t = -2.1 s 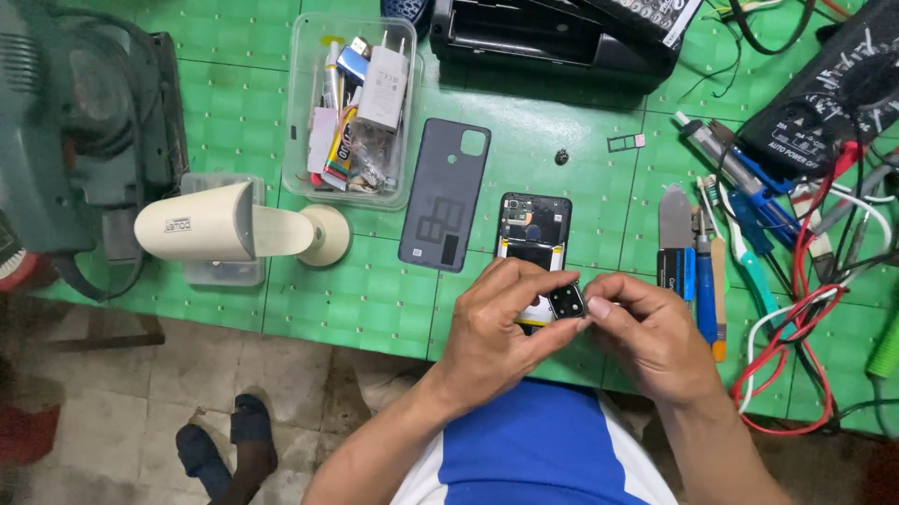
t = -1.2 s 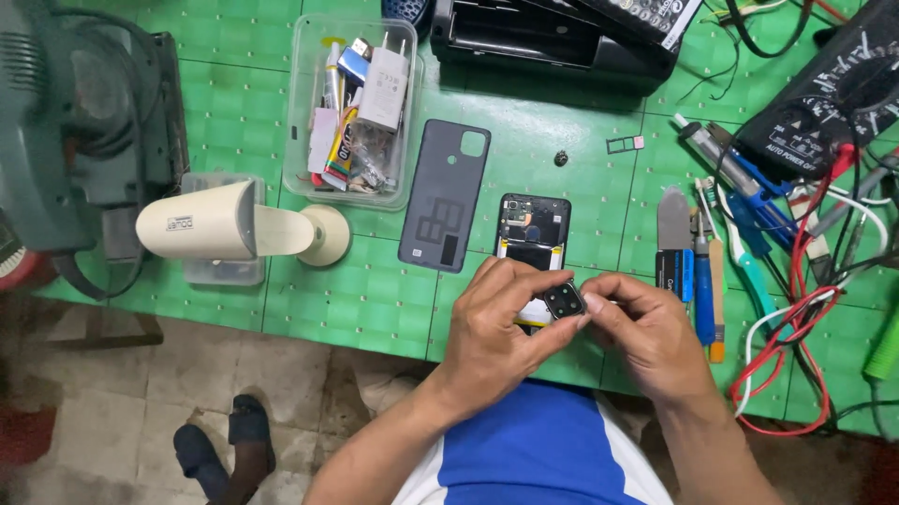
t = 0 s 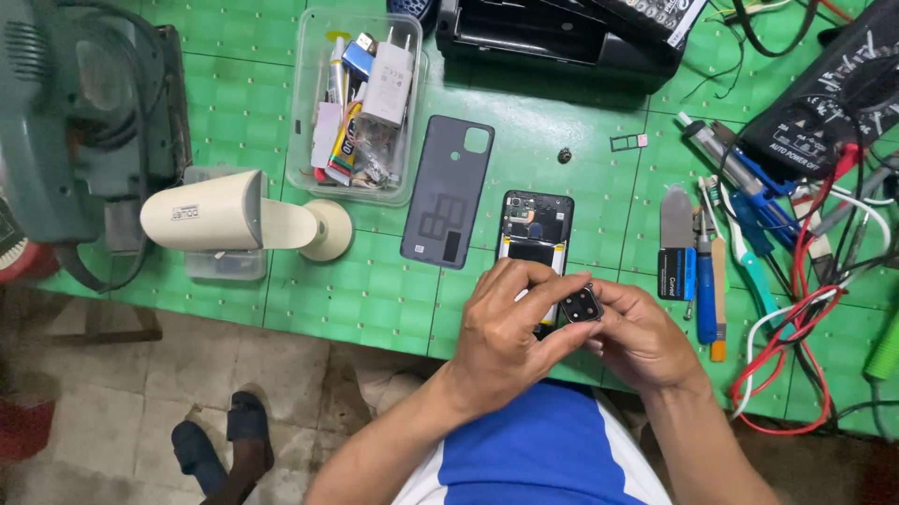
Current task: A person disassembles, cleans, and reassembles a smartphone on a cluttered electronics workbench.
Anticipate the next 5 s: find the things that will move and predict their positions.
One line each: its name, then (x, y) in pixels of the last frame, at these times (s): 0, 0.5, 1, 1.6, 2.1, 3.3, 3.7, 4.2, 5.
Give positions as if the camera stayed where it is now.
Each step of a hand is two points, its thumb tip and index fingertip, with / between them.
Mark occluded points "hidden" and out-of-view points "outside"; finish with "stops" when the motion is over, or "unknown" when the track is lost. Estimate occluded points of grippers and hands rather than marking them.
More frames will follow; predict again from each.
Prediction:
black square camera lens cover: (580, 304) (574, 303) (578, 303) (576, 303) (565, 307) (473, 307) stops
white cotton swab: hidden hidden hidden hidden hidden (535, 229) (521, 227) (528, 209) (555, 196)
left hand: (595, 316)/(586, 274) (590, 316)/(581, 271) (594, 317)/(582, 270) (592, 317)/(582, 269) (581, 319)/(571, 274) (489, 317)/(468, 285) stops
right hand: (587, 308)/(578, 322) (578, 311)/(575, 314) (589, 292)/(581, 297) (597, 290)/(587, 292) (583, 294)/(572, 297) (543, 232)/(542, 219) (532, 231)/(529, 221) (537, 211)/(539, 203) (558, 192)/(563, 194)

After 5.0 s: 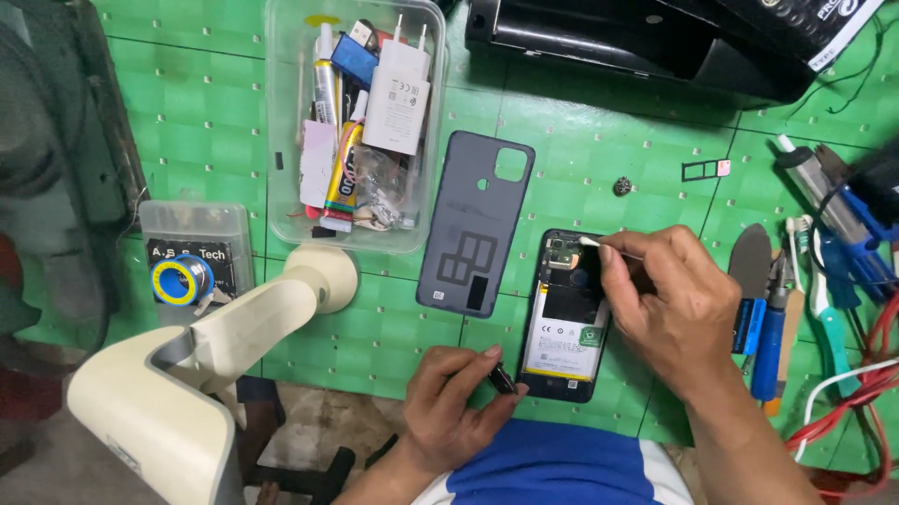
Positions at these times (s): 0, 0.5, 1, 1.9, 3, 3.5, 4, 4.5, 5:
white cotton swab: (604, 248) (625, 249) (593, 243) (602, 281) (584, 288) (577, 281) (564, 286) (560, 273) (671, 294)
right hand: (609, 246)/(614, 245) (626, 246)/(627, 247) (600, 246)/(606, 236) (607, 281)/(611, 275) (592, 288)/(593, 279) (588, 280)/(593, 275) (573, 285)/(574, 276) (571, 275)/(576, 269) (677, 290)/(677, 292)

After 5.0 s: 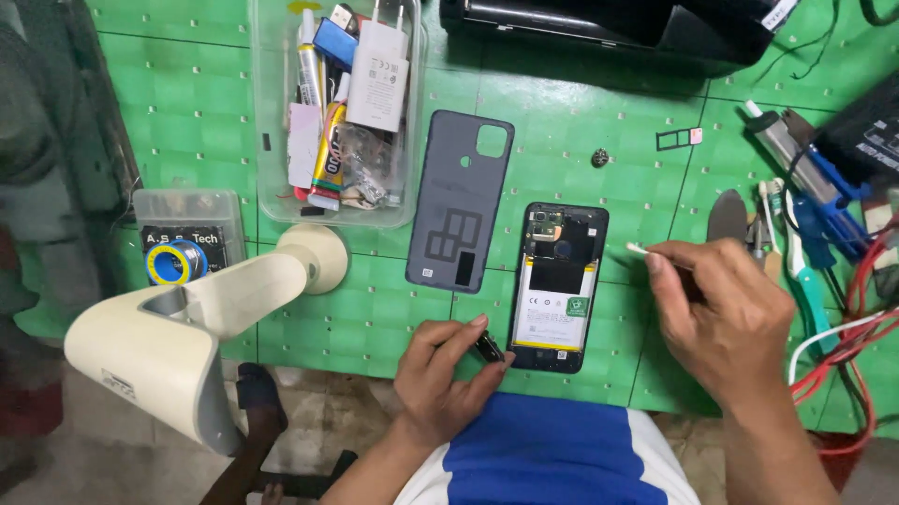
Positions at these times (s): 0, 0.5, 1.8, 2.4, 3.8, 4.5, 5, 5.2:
black square camera lens cover: (489, 346) (476, 347) (494, 351) (526, 361) (539, 177) (547, 164) stops
white cotton swab: (649, 254) (675, 326) (673, 322) (689, 317) stops
left hand: (507, 358)/(481, 323) (495, 353)/(467, 323) (510, 356)/(492, 329) (539, 372)/(532, 338) (540, 198)/(539, 164) (534, 237)/(530, 201) (518, 320)/(511, 268) (515, 317)/(513, 265)
right hand: (656, 252)/(657, 255) (674, 306)/(677, 308) (659, 299)/(663, 304) (546, 333)/(547, 264) (633, 316)/(617, 293) (626, 316)/(588, 290) (631, 320)/(587, 283) (627, 321)/(586, 282)

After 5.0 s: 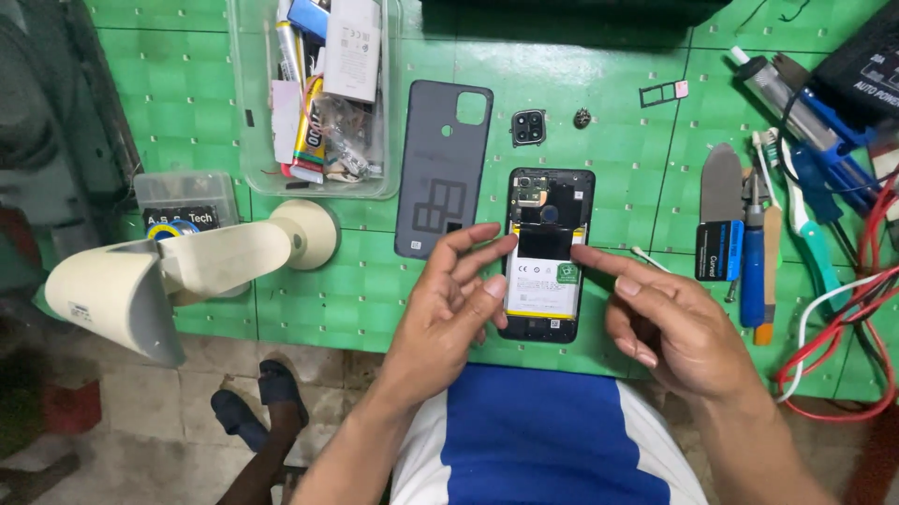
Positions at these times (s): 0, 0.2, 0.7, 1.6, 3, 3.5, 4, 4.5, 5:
left hand: (500, 281)/(496, 233) (496, 278)/(497, 230) (497, 267)/(497, 228) (540, 201)/(528, 190) (542, 285)/(513, 219) (543, 266)/(517, 209) (554, 225)/(551, 158) (535, 228)/(496, 153) (548, 240)/(516, 167)
right hand: (621, 281)/(578, 250) (617, 283)/(577, 249) (619, 275)/(578, 246) (632, 277)/(600, 238) (577, 289)/(606, 224) (562, 276)/(605, 204) (549, 257)/(577, 170) (558, 253)/(612, 169) (541, 255)/(557, 174)

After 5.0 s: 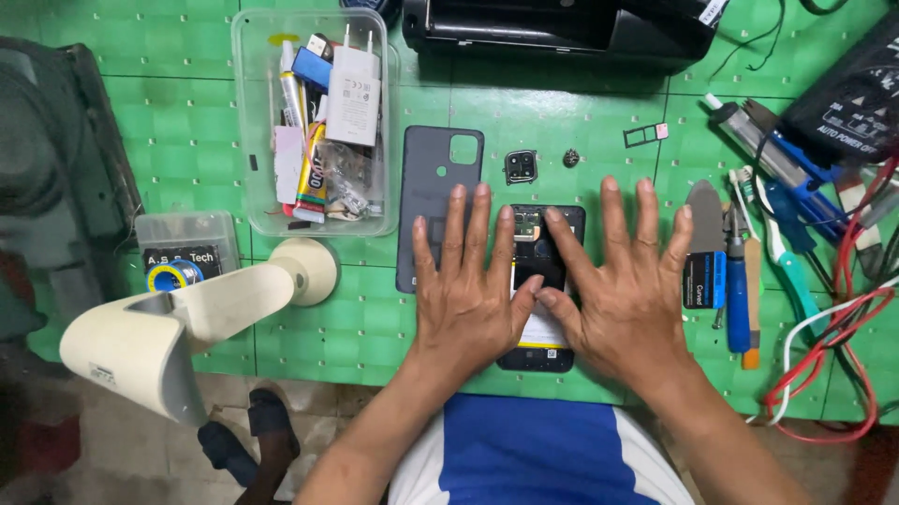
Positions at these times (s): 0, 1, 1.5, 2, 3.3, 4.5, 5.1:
white cotton swab: (742, 205) (742, 205) (742, 205) (733, 164) (672, 199) (667, 267) hidden
teal and white toothbrush: (782, 260) (782, 260) (774, 253) (787, 253) (764, 260) (726, 266) (609, 224)
black multimeter lead: hidden (879, 285) (793, 146) stops
left hand: (542, 275)/(510, 206) (533, 278)/(512, 218) (555, 313)/(524, 256) (564, 347)/(536, 290) (625, 296)/(595, 257) (680, 344)/(676, 297) (598, 342)/(563, 294)
right hand: (535, 289)/(548, 212) (858, 310)/(853, 303) (778, 275)/(796, 259) (782, 273)/(807, 243) (770, 268)/(760, 233) (741, 271)/(733, 239) (644, 215)/(626, 205)

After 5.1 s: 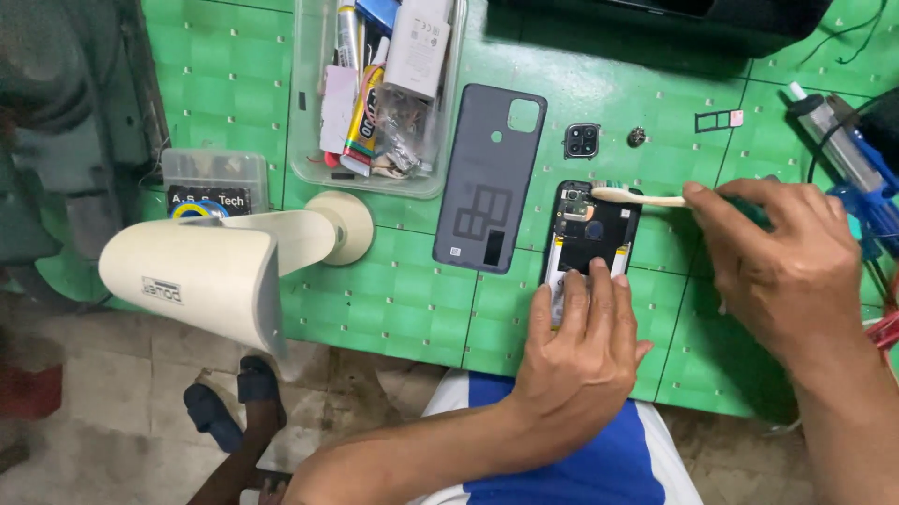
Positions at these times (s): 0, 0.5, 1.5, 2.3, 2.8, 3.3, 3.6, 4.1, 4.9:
teal and white toothbrush: (695, 203) (666, 191) (652, 174) (760, 199) (847, 246) stops
left hand: (647, 332)/(619, 278) (650, 330)/(616, 274) (648, 328)/(618, 273) (650, 334)/(621, 274) (651, 336)/(622, 276) (649, 330)/(620, 276) (649, 329)/(621, 276) (647, 330)/(612, 286) (624, 343)/(601, 289)
right hand: (708, 206)/(692, 192) (674, 197)/(661, 183) (679, 188)/(661, 171) (754, 204)/(768, 188) (648, 180)/(686, 163) (640, 179)/(674, 162) (599, 172)/(634, 147) (556, 169)/(590, 139) (659, 195)/(670, 230)

